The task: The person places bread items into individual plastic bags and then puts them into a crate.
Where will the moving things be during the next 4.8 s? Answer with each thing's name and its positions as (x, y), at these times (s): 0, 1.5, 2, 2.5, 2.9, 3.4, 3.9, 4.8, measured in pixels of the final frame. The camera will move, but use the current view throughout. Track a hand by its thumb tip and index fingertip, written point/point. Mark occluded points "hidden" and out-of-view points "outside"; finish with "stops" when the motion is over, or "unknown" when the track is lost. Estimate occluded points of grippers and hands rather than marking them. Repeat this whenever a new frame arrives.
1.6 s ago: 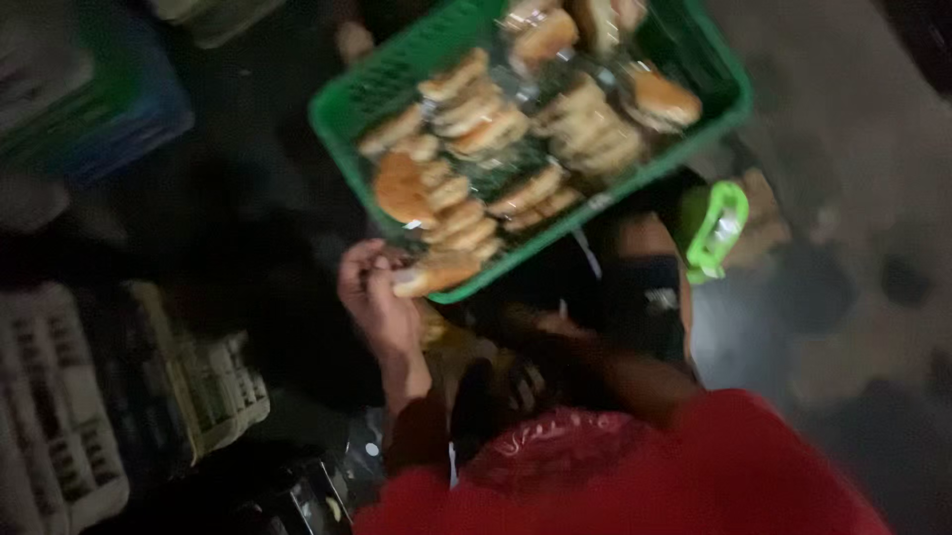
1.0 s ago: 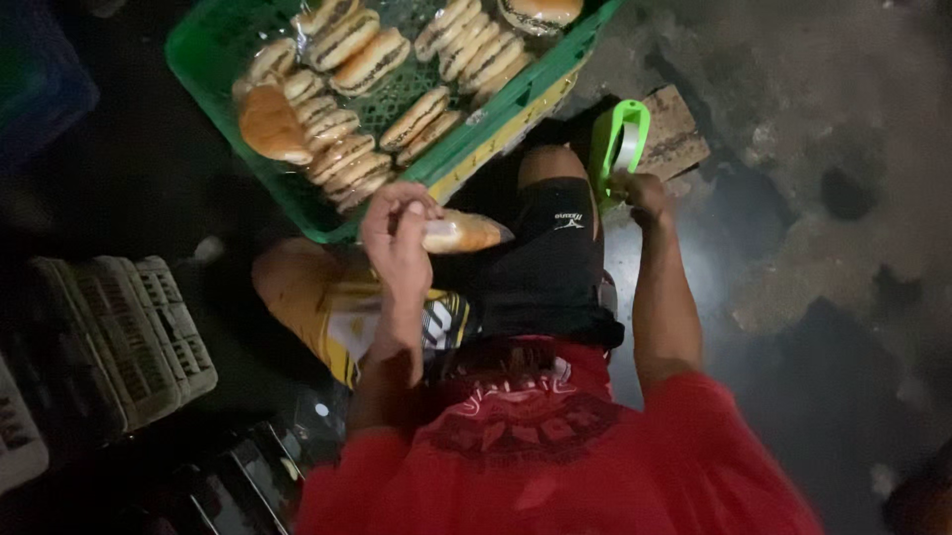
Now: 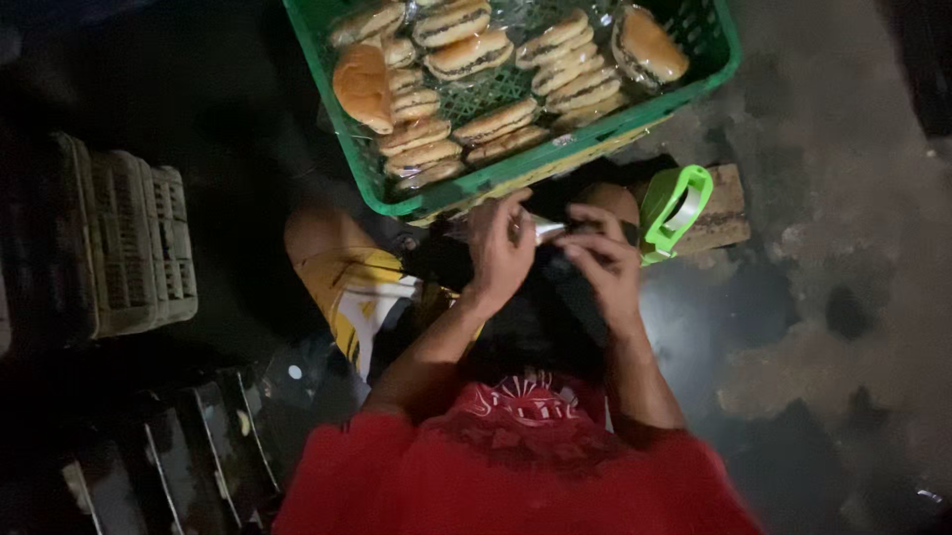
filled bun in clear bag: (541, 230) hidden (480, 63) stops
filled bun in clear bag: (469, 56) (486, 121) (509, 190) (482, 212) (475, 235) (502, 196) (555, 202) (533, 180)
left hand: (525, 209)/(524, 192) (476, 145)/(468, 105) (498, 165)/(505, 151) (477, 172)/(481, 160) (468, 177)/(469, 170) (504, 179)/(493, 167) (548, 188)/(537, 171) (535, 167)/(531, 153)
right hand: (574, 247)/(572, 238) (513, 109)/(510, 107) (549, 157)/(545, 165) (503, 179)/(502, 171) (486, 188)/(487, 186) (517, 188)/(521, 180) (686, 186)/(685, 192) (550, 180)/(568, 158)

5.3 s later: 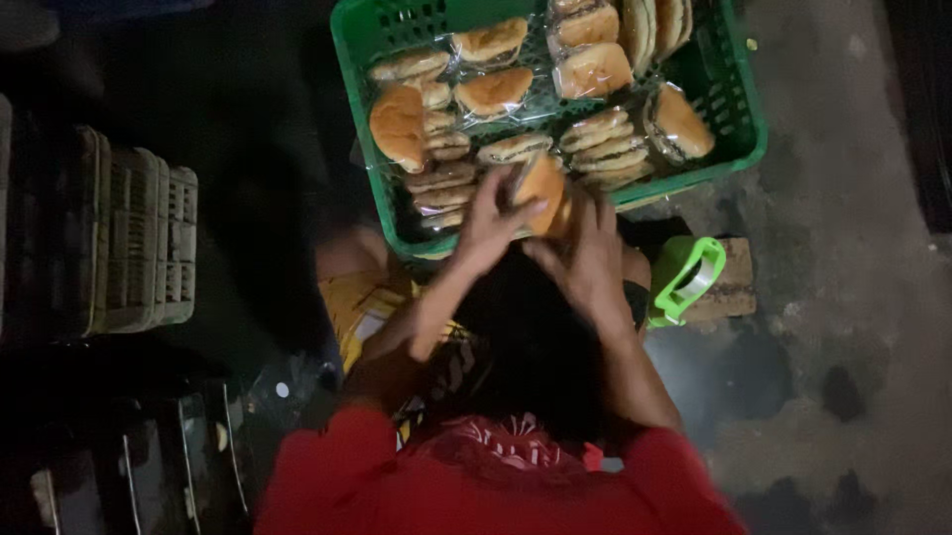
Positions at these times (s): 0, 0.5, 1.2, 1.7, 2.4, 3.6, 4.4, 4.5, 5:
filled bun in clear bag: (538, 193) (524, 151) (509, 109) (509, 109) (509, 109) (509, 109) (509, 109) (509, 109) (543, 20)
filled bun in clear bag: (494, 92) (505, 76) (501, 227) (513, 294) (525, 322) (608, 320) (546, 271) (537, 233) (537, 111)
left hand: (543, 208)/(524, 173) (507, 91)/(489, 69) (511, 235)/(492, 198) (509, 281)/(506, 252) (532, 286)/(525, 268) (610, 312)/(605, 286) (535, 254)/(530, 230) (509, 204)/(504, 191) (525, 79)/(506, 50)
right hand: (547, 241)/(575, 198) (497, 147)/(499, 109) (531, 197)/(527, 200) (545, 257)/(536, 272) (541, 279)/(548, 275) (693, 320)/(686, 329) (550, 293)/(567, 265) (553, 259)/(589, 235) (556, 48)/outside

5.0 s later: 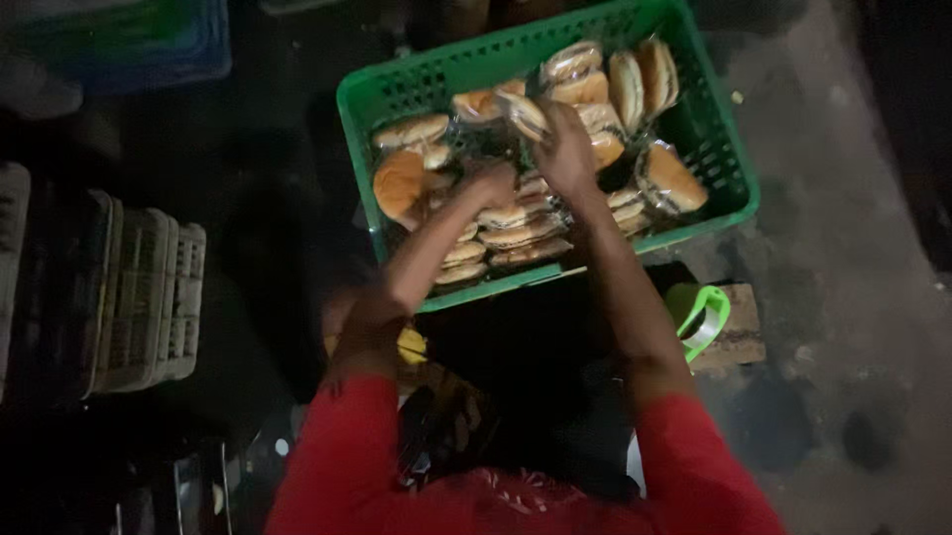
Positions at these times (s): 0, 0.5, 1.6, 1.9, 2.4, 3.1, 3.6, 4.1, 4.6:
filled bun in clear bag: (524, 116) (474, 172) (489, 211) stops
filled bun in clear bag: (524, 190) (491, 218) stops
filled bun in clear bag: (483, 101) (473, 88) (524, 414) (536, 428) (549, 402) (602, 415) (581, 407) (550, 370) (467, 180)
golden bun in clear bag: (400, 186) (400, 186) (400, 186) (400, 186) (400, 186) (400, 186) (400, 186) (400, 186) (378, 231)
left hand: (511, 165)/(490, 140) (473, 109)/(465, 86) (522, 371)/(530, 362) (519, 358)/(519, 340) (549, 376)/(540, 355) (591, 397)/(584, 376) (575, 396)/(571, 379) (550, 360)/(542, 347) (360, 246)/(353, 241)
right hand: (539, 143)/(540, 100) (493, 139)/(498, 134) (541, 375)/(538, 364) (550, 385)/(548, 379) (564, 381)/(565, 375) (689, 378)/(685, 383) (617, 428)/(618, 420) (557, 383)/(593, 360) (481, 197)/(486, 159)

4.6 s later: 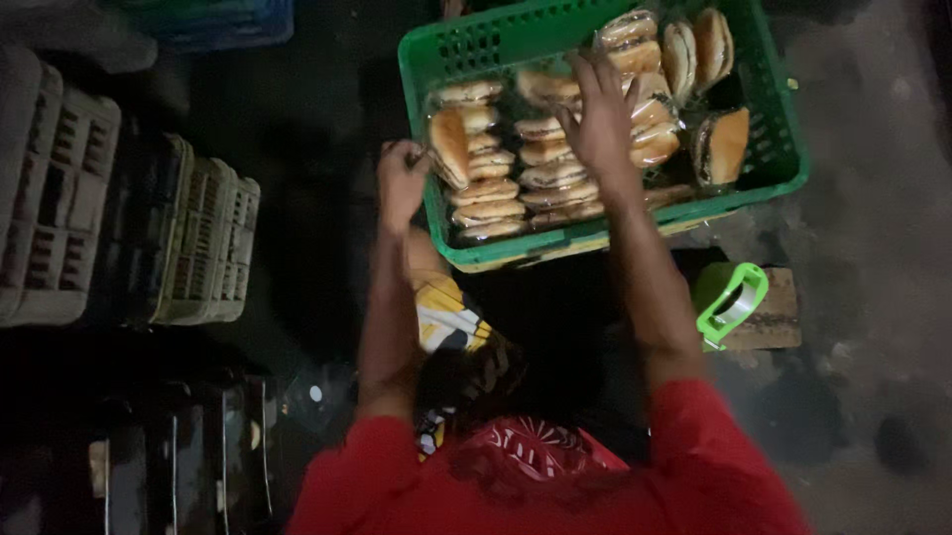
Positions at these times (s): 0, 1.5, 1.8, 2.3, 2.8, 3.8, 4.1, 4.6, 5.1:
golden bun in clear bag: (448, 147) (585, 339) (602, 327) (651, 311) (624, 312) (625, 291) (547, 68) hidden hidden
left hand: (431, 155)/(424, 151) (583, 283)/(589, 278) (619, 283)/(619, 265) (655, 294)/(654, 287) (635, 299)/(638, 278) (629, 275)/(627, 241) (578, 129)/(578, 111) outside outside
right hand: (560, 107)/(572, 64) (606, 299)/(605, 297) (639, 292)/(646, 288) (674, 303)/(683, 312) (723, 336)/(720, 345) (693, 303)/(698, 303) (669, 321)/(670, 320) (512, 334)/(516, 327) (526, 391)/(526, 382)

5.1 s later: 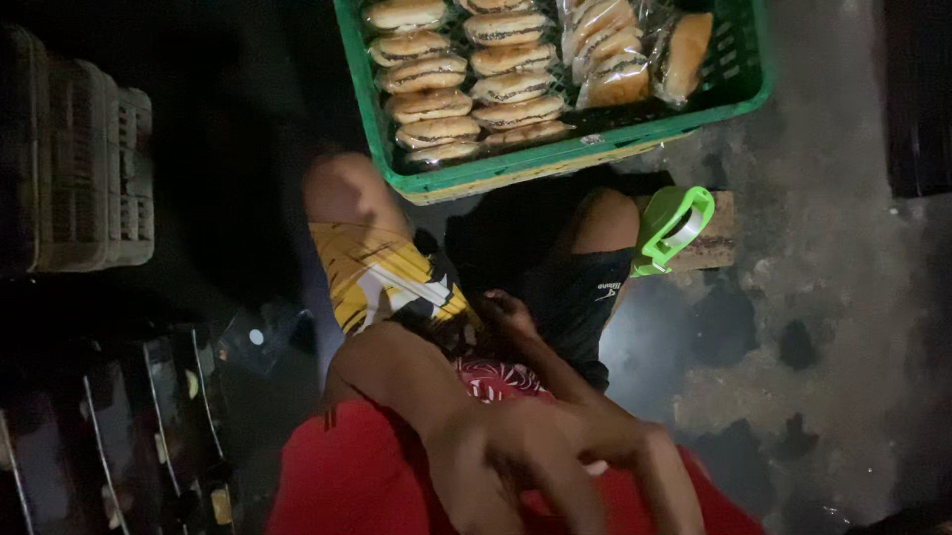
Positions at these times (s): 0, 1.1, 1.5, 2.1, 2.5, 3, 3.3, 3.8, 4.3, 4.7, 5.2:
filled bun in clear bag: hidden hidden hidden hidden hidden (435, 149) (431, 153) (341, 162) (389, 176) (448, 185) (452, 206)
left hand: outside (302, 281)/(313, 265) (287, 274)/(271, 263) (360, 137)/(366, 131) (362, 130)/(371, 122) (410, 155)/(407, 150) (404, 154)/(412, 151) (317, 168)/(320, 152) (361, 153)/(363, 135) (434, 172)/(435, 132) (450, 174)/(450, 153)
right hand: (475, 326)/(475, 318) (435, 275)/(433, 270) (430, 259)/(428, 255) (423, 243)/(422, 239) (422, 238)/(421, 233) (433, 231)/(431, 225) (464, 185)/(445, 198) (424, 147)/(419, 142) (402, 136)/(404, 139) (473, 137)/(468, 158) (466, 174)/(467, 160)

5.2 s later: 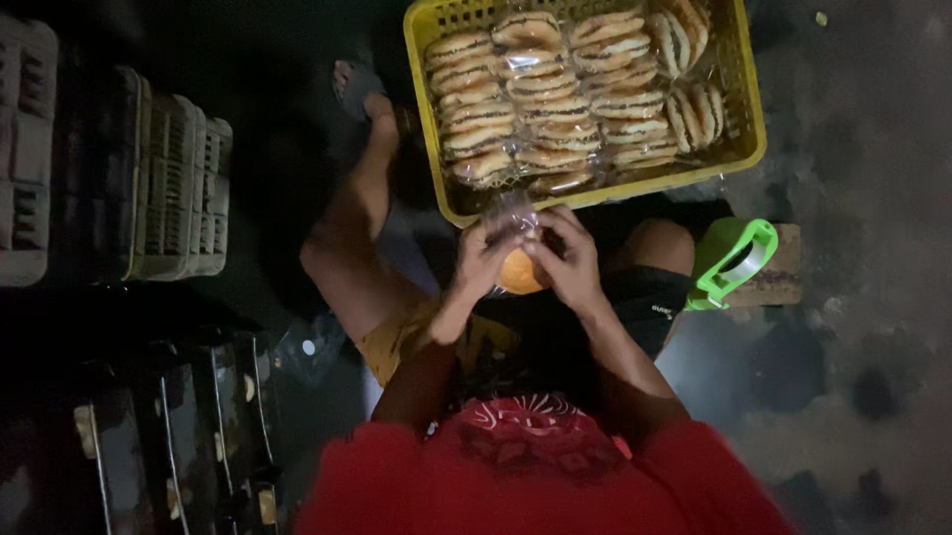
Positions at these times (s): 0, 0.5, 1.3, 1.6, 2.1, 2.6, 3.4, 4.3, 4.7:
filled bun in clear bag: (519, 267) (543, 268) (581, 269) (591, 270) (590, 264) (564, 237) (479, 200) (486, 193) (486, 193)
filled bun in clear bag: (482, 165) (482, 165) (482, 165) (482, 165) (482, 165) (482, 165) (468, 137) (514, 246) (542, 253)
left hand: (518, 235)/(519, 217) (541, 229)/(541, 216) (582, 253)/(582, 226) (594, 255)/(597, 225) (596, 255)/(597, 228) (569, 234)/(562, 215) (404, 145)/(414, 139) (518, 221)/(514, 197) (543, 210)/(547, 201)
right hand: (535, 239)/(537, 225) (560, 227)/(572, 220) (684, 258)/(684, 255) (717, 291)/(712, 296) (630, 288)/(631, 277) (587, 220)/(609, 207) (480, 163)/(468, 157) (539, 223)/(537, 213) (558, 216)/(556, 211)

